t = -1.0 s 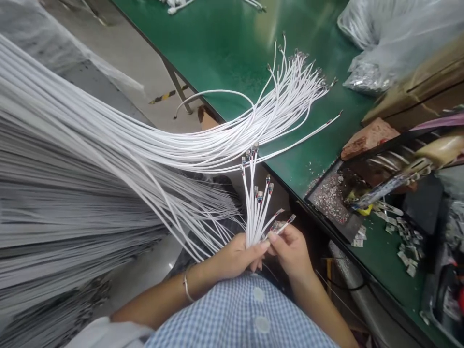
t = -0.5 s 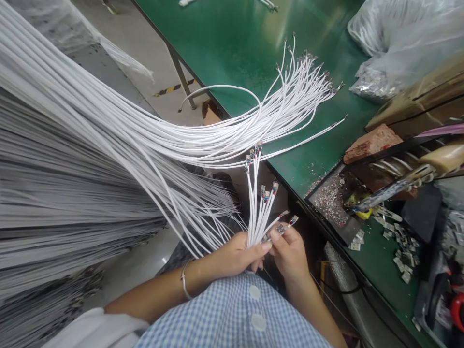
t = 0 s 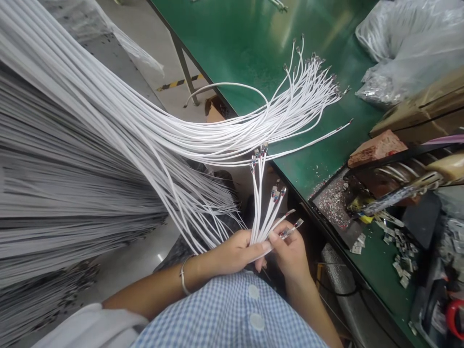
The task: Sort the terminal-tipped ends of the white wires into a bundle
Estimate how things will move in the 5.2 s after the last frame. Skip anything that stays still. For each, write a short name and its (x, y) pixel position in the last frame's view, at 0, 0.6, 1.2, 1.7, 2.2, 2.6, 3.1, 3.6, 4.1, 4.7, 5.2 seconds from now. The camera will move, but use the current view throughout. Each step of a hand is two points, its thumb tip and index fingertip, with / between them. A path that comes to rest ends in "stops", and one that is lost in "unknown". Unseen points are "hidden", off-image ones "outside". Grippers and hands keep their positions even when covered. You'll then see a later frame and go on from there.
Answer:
small bunch of white wires with terminals: (262, 220) (261, 222) (261, 224) (258, 215) (286, 207) (315, 188) (318, 185) (316, 186) (319, 180) (322, 179) (311, 185)
thin solder wire: hidden hidden hidden hidden (327, 272) (339, 267) hidden hidden hidden hidden (339, 228)
left hand: (270, 244)/(262, 269) (268, 242)/(264, 255) (268, 247)/(268, 252) (270, 234)/(266, 235) (304, 233)/(285, 240) (333, 218)/(312, 221) (338, 210)/(319, 214) (334, 213)/(318, 217) (338, 205)/(324, 212) (337, 205)/(324, 211) (326, 212)/(309, 215)
right hand: (270, 234)/(273, 240) (275, 227)/(276, 231) (281, 224)/(283, 232) (276, 248)/(281, 229) (340, 257)/(337, 247) (345, 238)/(348, 237) (351, 232)/(356, 232) (345, 237)/(350, 237) (349, 229)/(352, 231) (349, 228)/(354, 230) (341, 241)/(343, 242)

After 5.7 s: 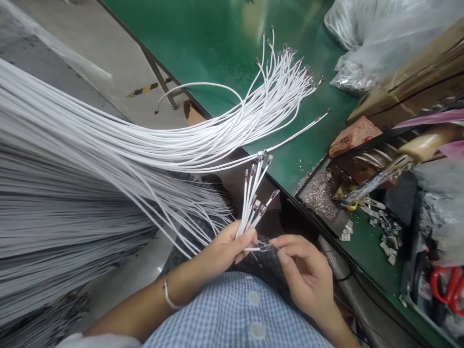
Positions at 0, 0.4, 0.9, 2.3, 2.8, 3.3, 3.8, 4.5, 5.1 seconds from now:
small bunch of white wires with terminals: (246, 217) (248, 234) (245, 229) (244, 232) (241, 233) (248, 231) (255, 235) (250, 234) (249, 223)
thin solder wire: (326, 232) (327, 241) (327, 252) hidden hidden hidden hidden hidden hidden
left hand: (255, 231)/(254, 245) (257, 248)/(256, 257) (255, 240)/(247, 253) (255, 243)/(253, 255) (260, 249)/(251, 253) (257, 245)/(258, 259) (258, 248)/(263, 254) (259, 248)/(255, 253) (264, 240)/(259, 247)
right hand: (284, 259)/(281, 259) (272, 235)/(269, 226) (280, 235)/(275, 230) (259, 240)/(265, 247) (259, 243)/(263, 246) (270, 236)/(268, 241) (271, 228)/(273, 241) (271, 229)/(270, 232) (275, 234)/(271, 236)

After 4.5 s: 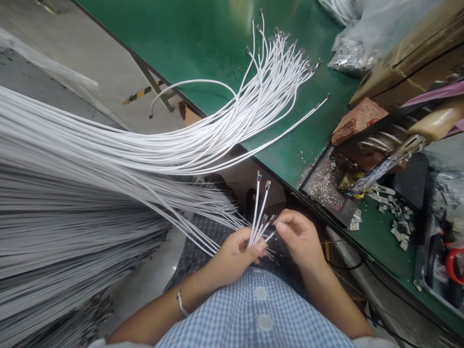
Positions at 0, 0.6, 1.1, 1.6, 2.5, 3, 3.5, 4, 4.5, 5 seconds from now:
small bunch of white wires with terminals: (257, 230) (255, 220) (263, 211) (282, 195) (302, 176) stops
thin solder wire: hidden hidden (364, 269) (356, 244) (344, 205) (344, 202) hidden hidden hidden hidden
left hand: (266, 244)/(263, 248) (271, 236)/(266, 242) (286, 236)/(279, 240) (313, 216)/(306, 218) (340, 197)/(332, 200) (339, 195)/(338, 198) (340, 195)/(340, 198) (339, 196)/(340, 201) stops
right hand: (277, 224)/(276, 227) (281, 229)/(278, 231) (296, 235)/(297, 236) (333, 242)/(331, 233) (344, 217)/(353, 214) (342, 212)/(353, 207) (343, 213)/(354, 211) (343, 215)/(355, 211) (342, 211)/(351, 207) (341, 213)/(349, 209)

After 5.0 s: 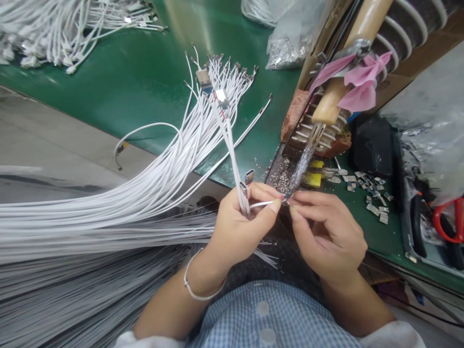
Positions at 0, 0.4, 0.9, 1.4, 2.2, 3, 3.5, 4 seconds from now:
small bunch of white wires with terminals: (242, 195) (242, 200) (238, 228) (239, 254) (241, 265) (234, 255) (250, 261) (251, 253)
thin solder wire: hidden hidden (371, 279) (331, 269) (322, 270) (325, 270) stops
left hand: (280, 204)/(279, 211) (278, 206)/(277, 214) (268, 245)/(264, 249) (258, 266)/(258, 273) (253, 272)/(262, 282) (251, 266)/(252, 271) (253, 275)/(262, 279) (244, 263)/(247, 273)
right hand: (295, 216)/(293, 214) (293, 221)/(292, 217) (292, 247)/(290, 245) (259, 256)/(253, 255) (248, 264)/(240, 262) (257, 247)/(257, 258) (250, 249)/(256, 260) (259, 246)/(258, 248)

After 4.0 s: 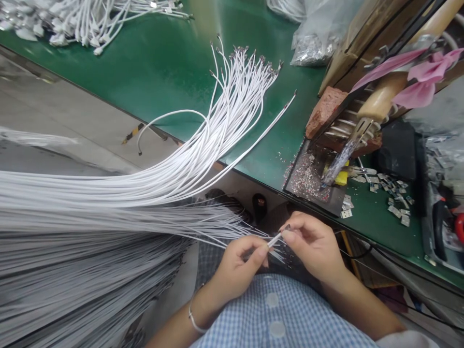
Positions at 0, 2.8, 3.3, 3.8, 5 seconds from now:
thin solder wire: (357, 261) (394, 339) (388, 320) (368, 304) (370, 274)
right hand: (284, 234)/(284, 236) (303, 306)/(309, 319) (303, 290)/(310, 305) (296, 276)/(290, 285) (288, 254)/(288, 260)

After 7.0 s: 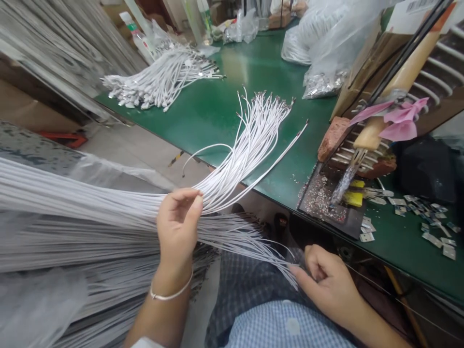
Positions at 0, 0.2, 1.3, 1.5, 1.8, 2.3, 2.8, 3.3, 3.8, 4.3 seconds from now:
large bundle of white wires with terminals: (209, 193) (208, 192) (220, 303) (222, 303) (234, 272) (248, 267) (244, 258) (253, 261) stops
thin solder wire: (366, 278) (363, 269) hidden hidden hidden hidden hidden hidden hidden hidden
left hand: (203, 200)/(200, 194) (224, 197)/(212, 175) outside/(193, 341) outside/(219, 312) (223, 292)/(255, 260) (263, 269)/(267, 249) (258, 249)/(258, 250) (268, 260)/(265, 253) (272, 268)/(267, 256) (273, 269)/(266, 259)
right hand: (295, 265)/(319, 280) (301, 266)/(304, 275) (229, 227)/(225, 217) (220, 252)/(221, 239) (222, 319)/(225, 307) (237, 291)/(243, 294) (260, 259)/(260, 257) (261, 249)/(272, 253) (271, 240)/(277, 249) (274, 240)/(282, 251)

